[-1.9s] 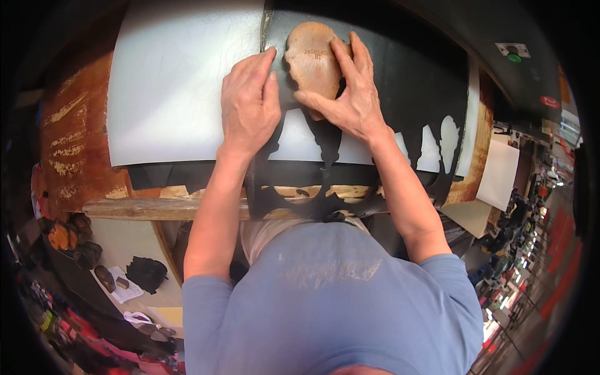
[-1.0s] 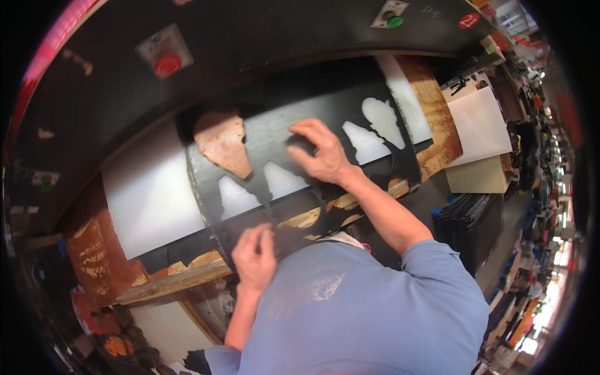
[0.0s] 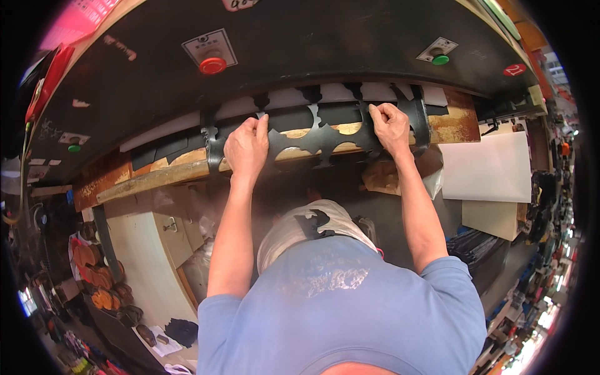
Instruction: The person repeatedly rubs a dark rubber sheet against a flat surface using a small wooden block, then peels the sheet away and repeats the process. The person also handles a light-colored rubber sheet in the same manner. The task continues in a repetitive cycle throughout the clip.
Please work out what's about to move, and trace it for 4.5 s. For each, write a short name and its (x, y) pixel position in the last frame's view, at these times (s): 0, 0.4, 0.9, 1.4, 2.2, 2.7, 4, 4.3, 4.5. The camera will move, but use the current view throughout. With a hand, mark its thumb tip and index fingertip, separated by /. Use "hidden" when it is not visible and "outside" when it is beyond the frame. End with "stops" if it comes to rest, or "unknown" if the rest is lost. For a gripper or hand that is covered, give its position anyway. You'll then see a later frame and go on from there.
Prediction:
wooden cutting die block: hidden hidden (244, 73) (298, 55) (296, 79) (296, 79) (284, 65) (302, 57) (352, 49)
large black rubber sheet: (317, 122) (311, 124) (302, 75) (302, 75) (318, 80) (331, 113) (340, 64) stops
left hand: (264, 116)/(258, 132) (270, 122)/(263, 139) (225, 95)/(223, 87) (227, 91)/(222, 76) (276, 148)/(279, 144) (278, 134)/(275, 136) (263, 76)/(262, 60) (266, 84)/(265, 67) (267, 82)/(266, 66)
right hand: (372, 106)/(378, 116) (381, 104)/(382, 115) (242, 89)/(250, 53) (281, 65)/(292, 31) (344, 51)/(351, 41) (418, 66)/(417, 74) (279, 84)/(290, 49) (298, 69)/(307, 40) (333, 59)/(349, 34)

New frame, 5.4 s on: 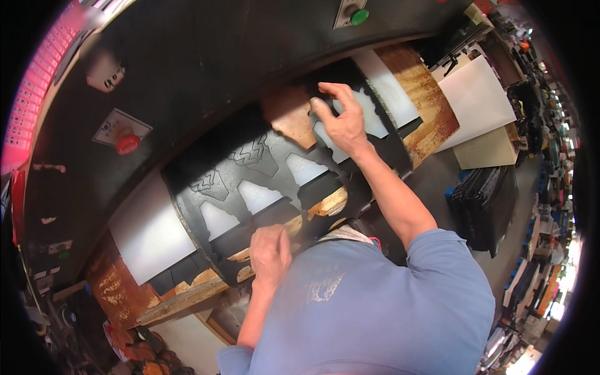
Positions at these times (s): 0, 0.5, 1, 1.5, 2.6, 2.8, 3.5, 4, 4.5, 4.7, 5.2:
wooden cutting die block: (291, 114) hidden hidden hidden (303, 136) (341, 108) (342, 97) (338, 92) (339, 89) (339, 89) hidden
large black rubber sheet: (281, 155) (312, 180) (316, 187) (319, 185) (307, 113) (307, 113) (307, 113) (307, 113) (307, 153) (311, 176) (327, 198)
left hand: (282, 230)/(282, 227) (267, 215)/(265, 216) (255, 195)/(251, 195) (244, 180)/(243, 198) (269, 160)/(262, 147) (267, 160)/(261, 147) (343, 133)/(330, 103) (336, 135)/(328, 108) (335, 222)/(333, 224) (332, 219)/(329, 223) (334, 203)/(326, 208)
right hand: (313, 101)/(320, 85) (370, 82)/(370, 89) (338, 151)/(342, 157) (330, 161)/(334, 165) (304, 165)/(294, 121) (331, 126)/(334, 81) (365, 80)/(361, 73) (365, 80)/(365, 70) (377, 91)/(375, 91) (392, 53)/(389, 59) (383, 150)/(386, 154)

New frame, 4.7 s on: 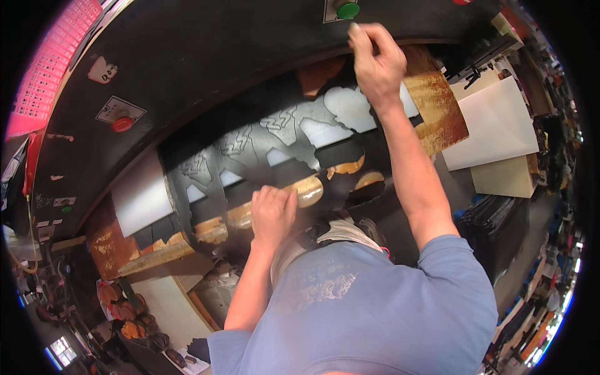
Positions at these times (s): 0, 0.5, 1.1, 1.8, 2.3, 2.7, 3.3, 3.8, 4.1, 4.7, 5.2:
wooden cutting die block: (321, 75) hidden hidden (320, 79) (346, 79) (362, 87) (371, 96) stops
large black rubber sheet: (267, 145) (282, 169) (276, 166) (254, 120) (251, 110) (237, 125) (229, 133) (226, 132) (231, 128) (236, 137) (244, 134)
bunch of black rubber cutouts: (195, 169) (195, 169) (195, 169) (195, 169) (195, 169) (195, 169) (193, 163) (201, 160) (219, 137) (273, 70) (240, 145)
left hand: (293, 194)/(289, 197) (294, 178)/(287, 182) (299, 182)/(291, 185) (301, 166)/(308, 174) (306, 175)/(313, 188) (174, 187)/(164, 186) (170, 182)/(180, 178) (174, 166)/(189, 159) (165, 179)/(162, 169) (203, 165)/(217, 162) (209, 151)/(222, 150)
right hand: (348, 31)/(348, 38) (354, 133)/(358, 138) (352, 131)/(358, 136) (299, 89)/(327, 59) (328, 72)/(345, 58) (341, 90)/(354, 68) (196, 188)/(195, 154) (197, 167)/(200, 151) (217, 133)/(216, 140) (269, 64)/(265, 68) (238, 164)/(241, 138)

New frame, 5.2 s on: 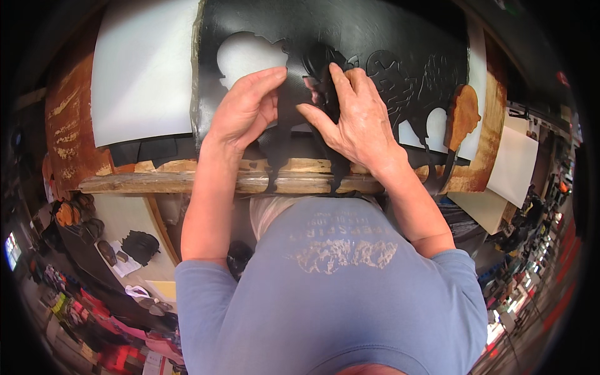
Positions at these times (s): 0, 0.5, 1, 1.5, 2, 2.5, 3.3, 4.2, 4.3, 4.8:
large black rubber sheet: (333, 66) (337, 64) (337, 64) (343, 66) (356, 55) (356, 55) (348, 47) (342, 48) stops
bunch of black rubber cutouts: (326, 80) (371, 83) (441, 89) (387, 78) (433, 102) (461, 73) (450, 69) (465, 90) (469, 94) (493, 129)
left hand: (283, 70)/(302, 76) (269, 84)/(274, 64) (338, 89)/(328, 83) (361, 73)/(372, 74) (342, 84)/(344, 70) (399, 71)/(394, 74) (412, 64)/(411, 69) (399, 71)/(394, 59) (417, 70)/(412, 56) (424, 73)/(419, 60)
right hand: (313, 105)/(333, 73) (369, 84)/(362, 76) (440, 93)/(440, 86) (373, 90)/(400, 71) (443, 97)/(436, 95) (461, 81)/(465, 73) (450, 74)/(454, 70) (464, 90)/(460, 90) (467, 92)/(462, 93) (493, 133)/(493, 122)

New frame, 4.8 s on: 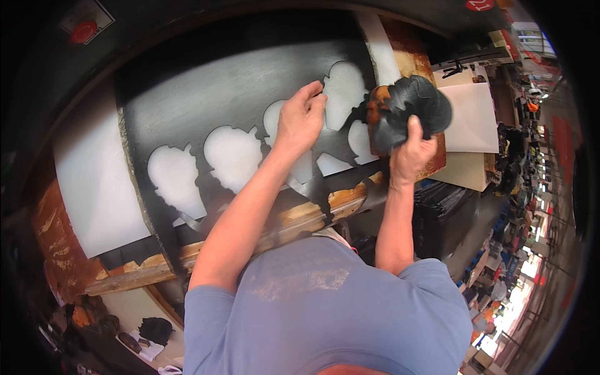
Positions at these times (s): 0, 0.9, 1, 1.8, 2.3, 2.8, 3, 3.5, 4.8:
wooden cutting die block: (377, 112) (377, 112) (377, 112) (377, 112) (377, 112) (377, 112) hidden hidden (382, 98)
large black rubber sheet: (253, 108) (253, 108) (253, 108) (253, 108) (253, 108) (253, 108) (253, 108) (253, 108) (252, 121)
bunch of black rubber cutouts: (412, 112) (259, 153) (257, 155) (268, 187) (139, 254) (141, 297) (139, 289) (152, 295) (136, 307)
left hand: (321, 98)/(317, 84) (259, 161)/(262, 140) (259, 162)/(260, 144) (255, 187)/(252, 168) (126, 270)/(120, 259) (130, 306)/(128, 303) (134, 296)/(130, 290) (143, 296)/(133, 286) (227, 172)/(212, 160)
right hand: (415, 116)/(413, 104) (282, 107)/(260, 99) (274, 118)/(254, 109) (267, 165)/(250, 161) (280, 97)/(272, 95) (296, 73)/(292, 73) (300, 72)/(297, 71) (286, 89)/(284, 91) (369, 107)/(393, 88)

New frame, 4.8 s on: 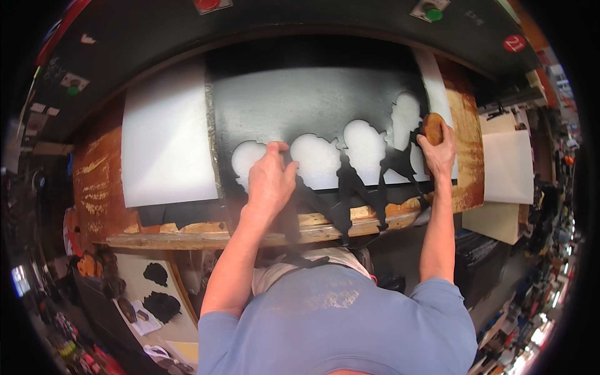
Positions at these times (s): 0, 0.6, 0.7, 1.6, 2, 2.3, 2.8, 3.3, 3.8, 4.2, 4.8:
wooden cutting die block: (432, 129) (291, 136) (260, 144) (241, 130) (226, 132) (226, 132) (226, 132) (226, 132) (226, 132) (224, 127) (280, 116)
large black rubber sheet: (323, 127) (286, 127) (286, 130) (282, 133) (285, 133) (296, 147) (307, 192) (308, 193) (290, 183) (292, 141) (292, 141)
left hand: (293, 164)/(283, 150) (233, 191)/(227, 181) (214, 190)/(207, 178) (212, 166)/(216, 156) (200, 191)/(197, 184) (215, 205)/(214, 204) (213, 196)/(211, 206) (216, 192)/(213, 205) (221, 199)/(218, 208) (210, 166)/(203, 149) (212, 171)/(206, 155)
right hand: (421, 136)/(442, 121) (316, 153)/(273, 116) (293, 148)/(239, 141) (260, 163)/(238, 125) (256, 162)/(247, 122) (338, 124)/(337, 122) (384, 157)/(379, 166) (366, 164)/(371, 172) (322, 166)/(326, 166) (219, 155)/(220, 114) (279, 144)/(275, 114)

